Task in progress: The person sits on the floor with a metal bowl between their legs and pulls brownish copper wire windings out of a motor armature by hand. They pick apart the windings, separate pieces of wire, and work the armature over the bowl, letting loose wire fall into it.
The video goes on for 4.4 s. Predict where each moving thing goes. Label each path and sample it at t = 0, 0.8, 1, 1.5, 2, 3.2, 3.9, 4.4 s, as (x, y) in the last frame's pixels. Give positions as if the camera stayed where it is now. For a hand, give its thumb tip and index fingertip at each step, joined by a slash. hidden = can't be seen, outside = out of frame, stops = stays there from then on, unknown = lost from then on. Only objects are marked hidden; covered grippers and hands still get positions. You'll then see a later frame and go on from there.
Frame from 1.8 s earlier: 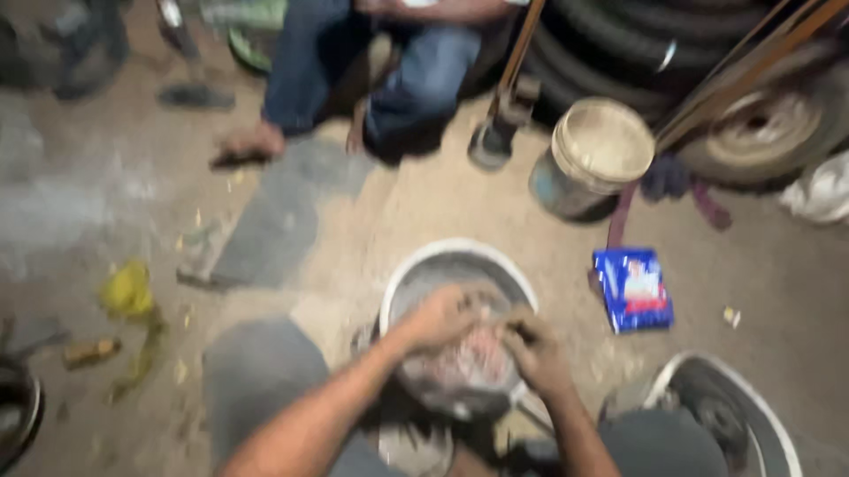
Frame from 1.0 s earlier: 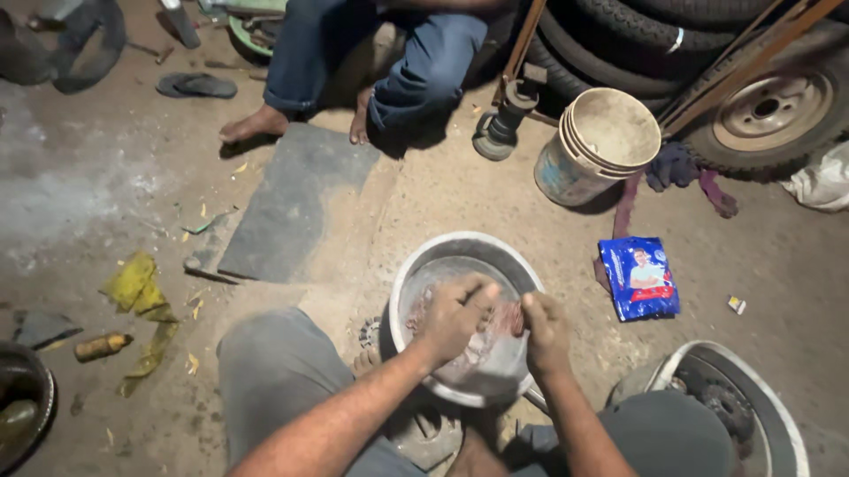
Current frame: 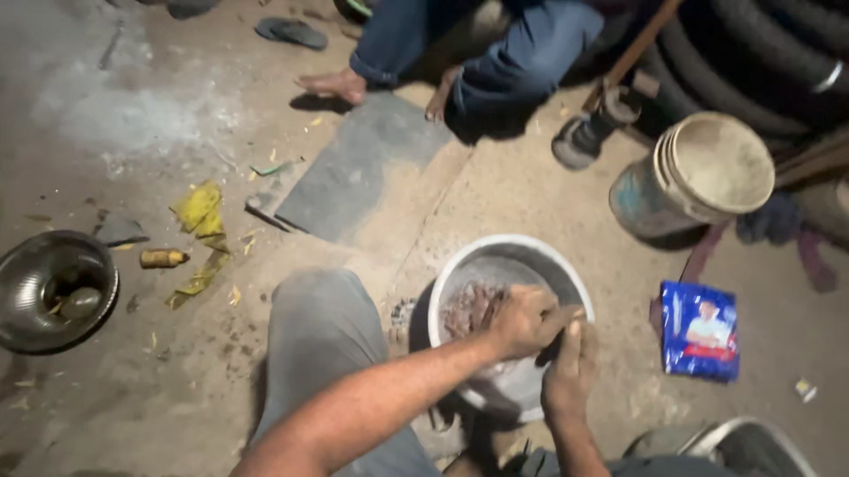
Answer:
left hand: (577, 309)/(552, 317) (585, 407)/(572, 397) (591, 417)/(600, 373) (591, 427)/(609, 342) (586, 325)/(575, 264) (418, 217)/(395, 207) (421, 292)/(417, 288) (415, 267)/(410, 270)
right hand: (573, 329)/(554, 327) (591, 346)/(490, 319) (581, 336)/(507, 307) (568, 344)/(521, 312) (591, 317)/(564, 309) (597, 311)/(605, 292) (556, 342)/(559, 312) (549, 316)/(557, 292)

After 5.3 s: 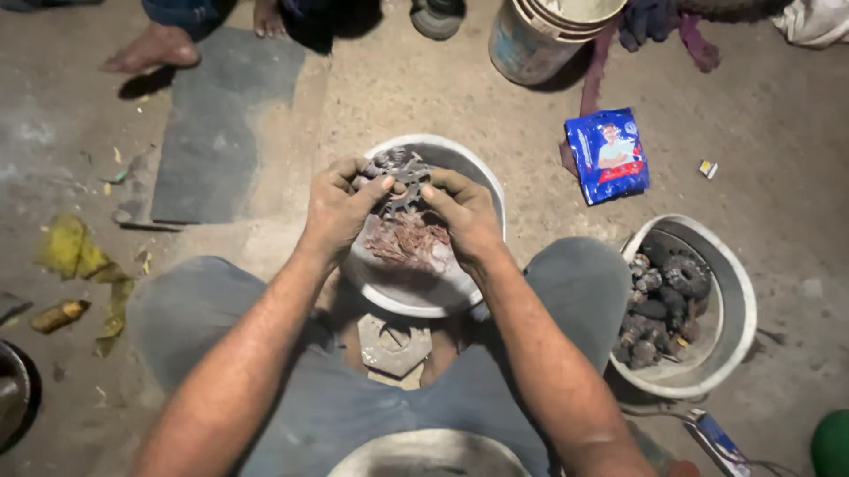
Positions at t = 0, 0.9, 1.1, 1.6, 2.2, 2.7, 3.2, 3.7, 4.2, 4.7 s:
toothed metal motor armature: (395, 182) (412, 175) (416, 170) (389, 176) (401, 170) (384, 153) (396, 164) (394, 163) (399, 165) (392, 168)
left hand: (388, 180)/(385, 172) (388, 177)/(397, 151) (381, 187)/(397, 152) (352, 151)/(396, 165) (378, 171)/(395, 165) (386, 176)/(378, 152) (407, 197)/(395, 163) (398, 185)/(390, 168) (392, 174)/(383, 167) (388, 171)/(377, 172)
right hand: (425, 186)/(417, 173) (439, 172)/(430, 171) (448, 167)/(436, 164) (422, 197)/(414, 182) (433, 186)/(430, 165) (428, 183)/(430, 172) (420, 179)/(425, 166) (426, 177)/(430, 174) (426, 187)/(432, 190) (422, 193)/(424, 198)

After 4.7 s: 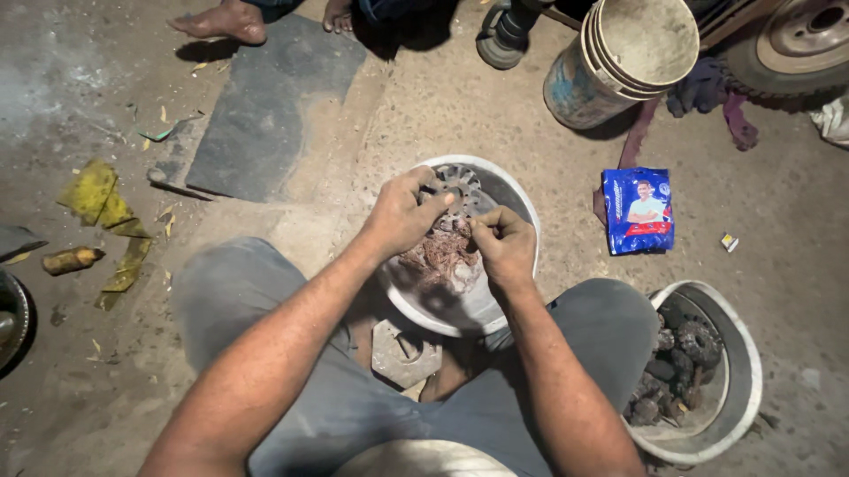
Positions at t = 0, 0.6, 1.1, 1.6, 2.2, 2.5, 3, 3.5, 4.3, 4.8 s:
toothed metal motor armature: (452, 195) (447, 184) (435, 169) (430, 176) (429, 175) (409, 155) (418, 167) (425, 172) (432, 185) (398, 170)
left hand: (450, 198)/(437, 196) (445, 193)/(439, 189) (431, 173)/(431, 170) (434, 182)/(423, 173) (429, 171)/(425, 171) (414, 153)/(409, 150) (419, 158)/(413, 160) (425, 162)/(415, 161) (439, 183)/(435, 171) (405, 158)/(400, 154)
right hand: (473, 223)/(474, 228) (465, 229)/(464, 235) (476, 225)/(476, 229) (464, 225)/(463, 207) (466, 218)/(459, 217) (459, 223)/(455, 221) (447, 225)/(451, 201) (470, 209)/(460, 210) (451, 222)/(453, 205) (442, 230)/(434, 227)

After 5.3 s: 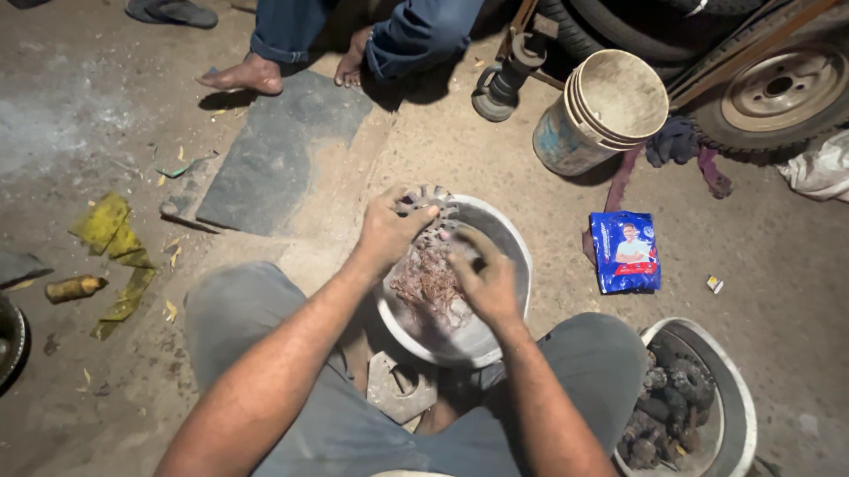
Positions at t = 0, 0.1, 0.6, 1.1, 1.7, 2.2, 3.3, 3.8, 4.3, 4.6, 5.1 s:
toothed metal motor armature: (427, 215) (429, 214) (407, 196) (419, 208) (429, 216) (432, 222) (427, 220) (414, 206) (430, 221) stops
left hand: (433, 207)/(429, 199) (432, 207)/(428, 198) (416, 193)/(406, 185) (430, 200)/(428, 196) (433, 207)/(427, 200) (434, 214)/(435, 215) (430, 212)/(426, 210) (420, 201)/(416, 197) (434, 214)/(427, 212) stops
right hand: (457, 258)/(464, 237) (444, 260)/(445, 247) (480, 252)/(474, 247) (445, 254)/(438, 251) (493, 240)/(489, 232) (448, 251)/(448, 253) (447, 268)/(446, 250) (463, 263)/(456, 260) (473, 251)/(485, 224) (464, 256)/(477, 228) (463, 249)/(462, 249)

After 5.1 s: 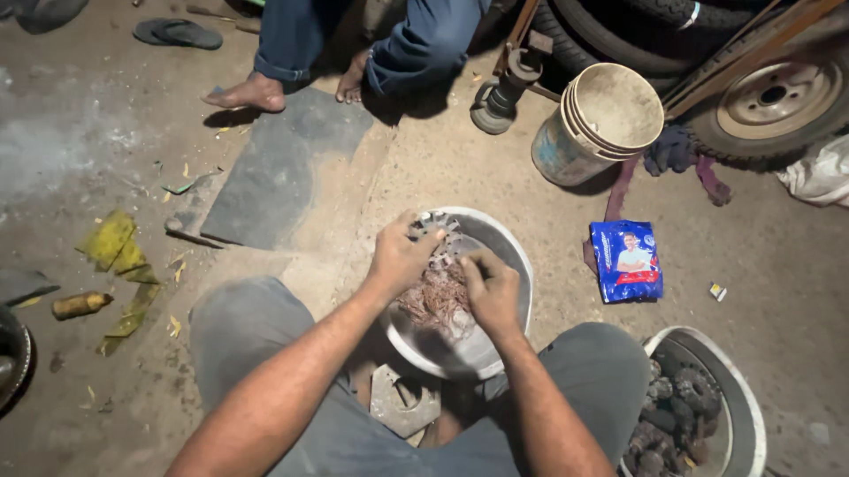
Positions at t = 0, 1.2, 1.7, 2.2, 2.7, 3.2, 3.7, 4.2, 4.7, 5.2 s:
toothed metal motor armature: (432, 240) (426, 235) (429, 230) (441, 240) (408, 231) (425, 235) (431, 241) (424, 229) (432, 238) (429, 242)
left hand: (439, 229)/(429, 224) (434, 228)/(428, 224) (432, 221)/(429, 220) (438, 229)/(433, 224) (417, 211)/(416, 212) (426, 229)/(424, 225) (435, 232)/(428, 230) (427, 222)/(421, 219) (433, 227)/(429, 229) (430, 225)/(430, 225)
right hand: (465, 261)/(464, 260) (460, 272)/(452, 266) (479, 267)/(473, 259) (462, 264)/(454, 265) (457, 279)/(452, 277) (453, 276)/(451, 261) (460, 267)/(454, 272) (478, 260)/(468, 265) (438, 271)/(433, 267) (454, 271)/(448, 281)

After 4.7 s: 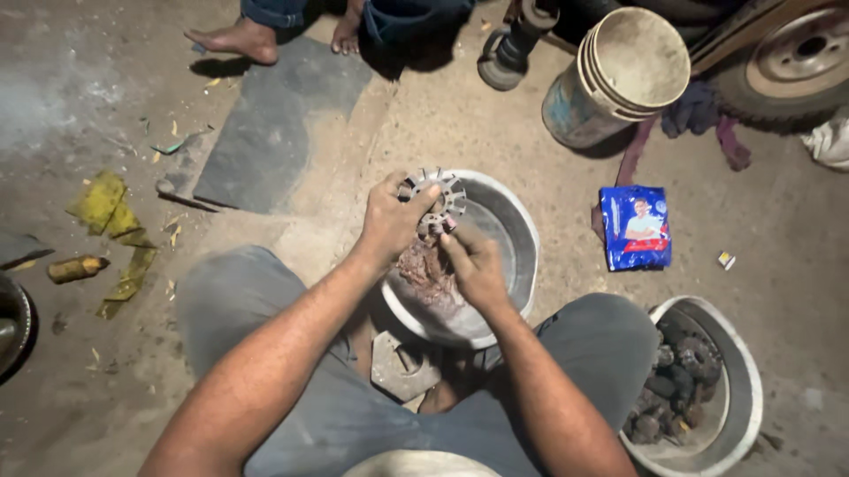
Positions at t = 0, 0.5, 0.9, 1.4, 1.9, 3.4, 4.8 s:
toothed metal motor armature: (434, 201) (430, 206) (427, 201) (431, 202) (431, 196) (422, 194) (418, 194)
left hand: (435, 190)/(430, 191) (432, 187)/(431, 187) (430, 189)/(426, 186) (437, 195)/(430, 196) (431, 187)/(429, 183) (422, 184)/(417, 179) (422, 186)/(418, 183)
right hand: (439, 237)/(435, 232) (456, 237)/(450, 247) (464, 234)/(469, 215) (467, 236)/(464, 237) (463, 240)/(458, 237) (468, 237)/(461, 239) (468, 233)/(457, 238)

